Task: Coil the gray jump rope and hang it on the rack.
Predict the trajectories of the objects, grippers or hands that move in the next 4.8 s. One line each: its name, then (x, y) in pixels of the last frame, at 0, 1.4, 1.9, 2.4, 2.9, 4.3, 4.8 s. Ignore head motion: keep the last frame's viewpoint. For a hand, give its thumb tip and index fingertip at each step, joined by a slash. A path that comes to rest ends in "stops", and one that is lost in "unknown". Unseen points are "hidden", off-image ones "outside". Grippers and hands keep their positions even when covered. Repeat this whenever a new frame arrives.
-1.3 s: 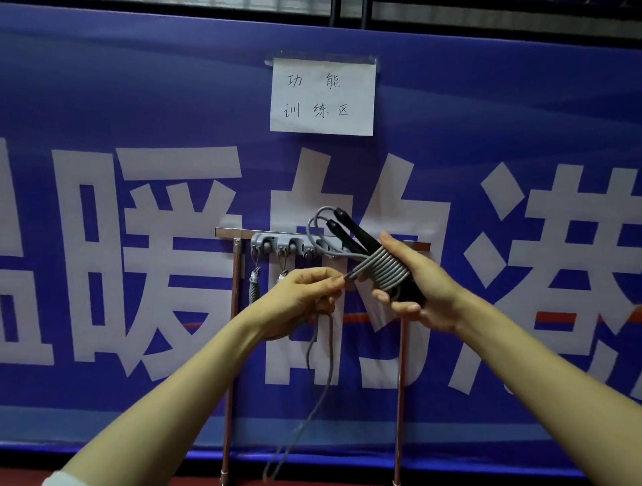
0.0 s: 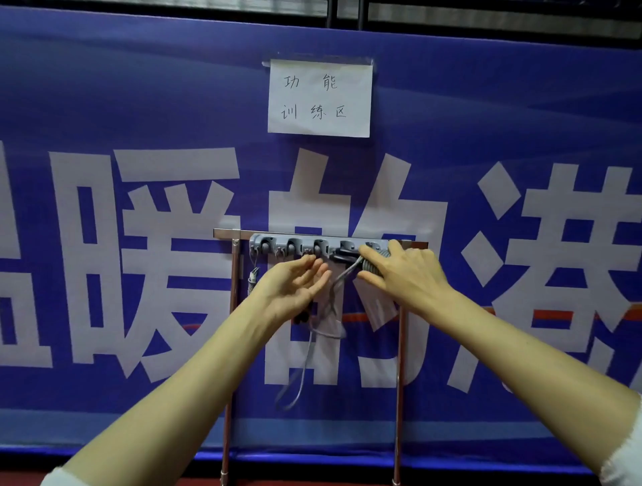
gray jump rope with black handles: (369, 264) (375, 257) (371, 275) (379, 273) (373, 312) (365, 263) (366, 264)
left hand: (315, 258)/(321, 256) (356, 260)/(370, 259) (358, 265)/(362, 262) (355, 273)/(366, 268) (343, 286)/(337, 291) (356, 249)/(363, 262) (353, 258)/(367, 276)
right hand: (355, 268)/(355, 236) (359, 254)/(358, 246) (364, 245)/(352, 263) (375, 242)/(359, 280) (351, 283)/(360, 336) (359, 265)/(365, 246) (357, 270)/(362, 246)

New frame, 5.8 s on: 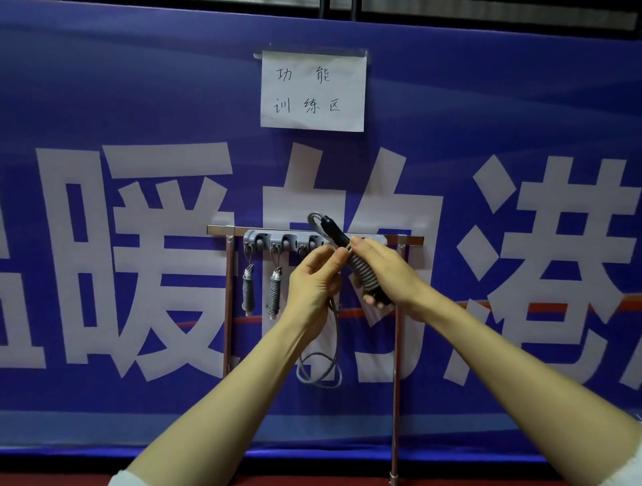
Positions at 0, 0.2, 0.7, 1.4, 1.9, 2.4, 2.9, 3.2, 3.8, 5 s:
gray jump rope with black handles: (359, 269) (359, 272) (364, 278) (379, 282) (367, 323) (357, 262) (361, 264) (371, 279) (369, 283) (359, 280)
left hand: (347, 253)/(349, 251) (345, 251)/(347, 253) (350, 274)/(352, 269) (344, 282)/(350, 273) (340, 293)/(337, 286) (346, 255)/(356, 280) (346, 260)/(353, 262) (355, 264)/(357, 266) (335, 288)/(338, 297) (350, 290)/(343, 292)
right hand: (352, 235)/(341, 252) (346, 239)/(338, 263) (352, 246)/(344, 279) (361, 250)/(352, 290) (338, 307)/(341, 323) (345, 264)/(337, 231) (343, 256)/(351, 254) (353, 240)/(345, 263) (349, 254)/(359, 282) (343, 279)/(345, 251)

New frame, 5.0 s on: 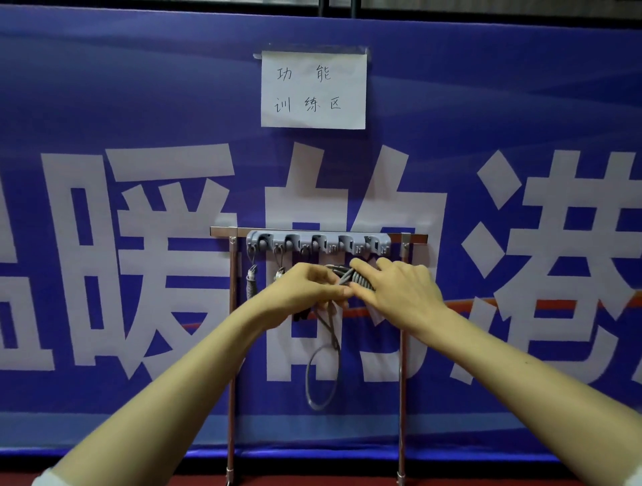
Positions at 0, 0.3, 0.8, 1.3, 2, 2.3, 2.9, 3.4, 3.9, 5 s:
gray jump rope with black handles: (361, 280) (361, 267) (359, 262) (360, 276) (370, 291) (370, 288) (369, 345) (357, 279) (353, 266) (371, 296)
left hand: (353, 290)/(345, 293) (345, 272)/(362, 291) (338, 268)/(339, 278) (342, 272)/(351, 271) (349, 271)/(355, 269) (332, 275)/(336, 276) (325, 315)/(332, 311) (341, 273)/(340, 286) (340, 281)/(343, 288) (341, 275)/(347, 262)
right hand: (346, 279)/(347, 251) (351, 274)/(354, 248) (345, 264)/(349, 235) (333, 291)/(337, 269) (355, 251)/(347, 275) (355, 247)/(348, 277) (328, 322)/(347, 360) (344, 273)/(344, 252) (343, 274)/(345, 247) (347, 257)/(344, 279)

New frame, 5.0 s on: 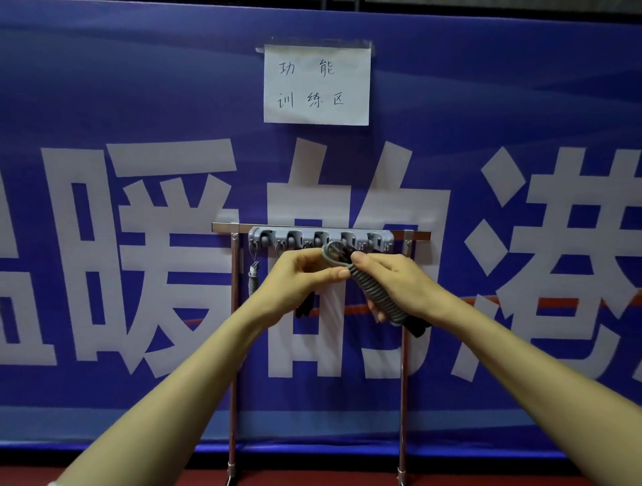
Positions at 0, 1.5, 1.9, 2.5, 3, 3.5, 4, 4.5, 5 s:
gray jump rope with black handles: (377, 294) (360, 274) (364, 278) (344, 288) (330, 304) (317, 306) (319, 309) (322, 308) (325, 317)
left hand: (346, 272)/(352, 259) (343, 272)/(345, 268) (346, 250)/(348, 243) (341, 254)/(345, 258) (342, 273)/(347, 271) (336, 274)/(334, 269) (339, 278)/(344, 271) (341, 272)/(344, 270) (345, 282)/(351, 277)
right hand: (353, 254)/(349, 276) (344, 269)/(339, 263) (352, 238)/(345, 249) (348, 240)/(338, 235) (349, 256)/(339, 259) (358, 257)/(334, 262) (355, 262)/(353, 257) (360, 262)/(354, 250) (353, 267)/(350, 255)

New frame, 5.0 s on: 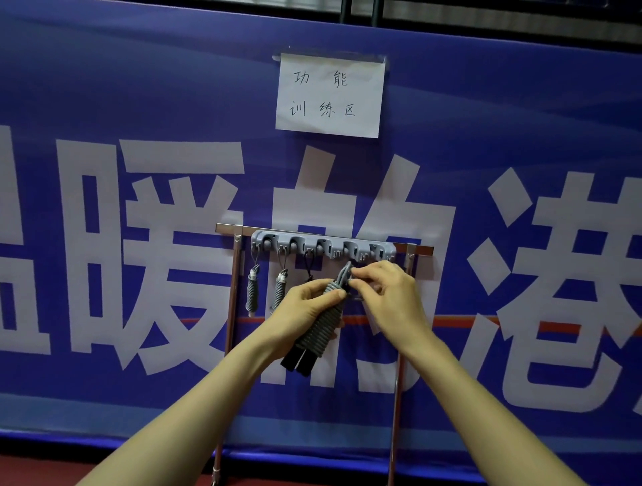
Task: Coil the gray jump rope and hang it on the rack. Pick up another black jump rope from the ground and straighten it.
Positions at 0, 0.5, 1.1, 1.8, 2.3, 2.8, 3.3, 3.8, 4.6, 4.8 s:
gray jump rope with black handles: (321, 326) (309, 331) (312, 336) (339, 326) (331, 300) (329, 306) (333, 307) (333, 302) hidden hidden
left hand: (344, 292)/(350, 288) (344, 308)/(350, 296) (337, 308)/(341, 300) (335, 275)/(338, 274) (334, 255)/(333, 259) (334, 262)/(334, 266) (329, 276)/(333, 274) (319, 297)/(322, 292) outside outside
right hand: (353, 277)/(350, 265) (349, 296)/(339, 279) (372, 256)/(367, 254) (336, 261)/(332, 260) (345, 254)/(346, 252) (344, 261)/(345, 259) (339, 271)/(340, 264) (330, 296)/(330, 291) outside outside

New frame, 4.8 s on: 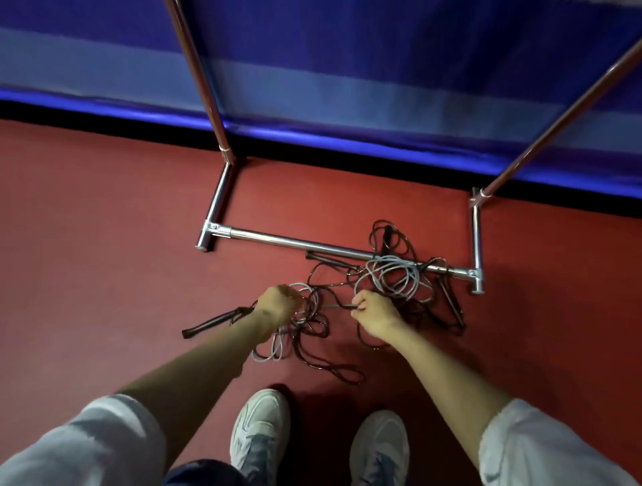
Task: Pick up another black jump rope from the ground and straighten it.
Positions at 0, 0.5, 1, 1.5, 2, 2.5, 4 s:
black jump rope: (286, 331) (286, 331) (262, 304) (243, 315) (255, 304) (258, 282) (276, 286)
left hand: (307, 305)/(305, 309) (282, 304)/(289, 297) (243, 319)/(253, 300) (237, 314)/(228, 311) (266, 307)/(261, 281) (268, 270)/(250, 257) (283, 266)/(286, 274)
right hand: (352, 311)/(352, 306) (299, 359)/(309, 325) (330, 299)/(329, 299) (299, 307)/(291, 302) (293, 306)/(280, 279) (300, 270)/(298, 266) (311, 268)/(302, 251)

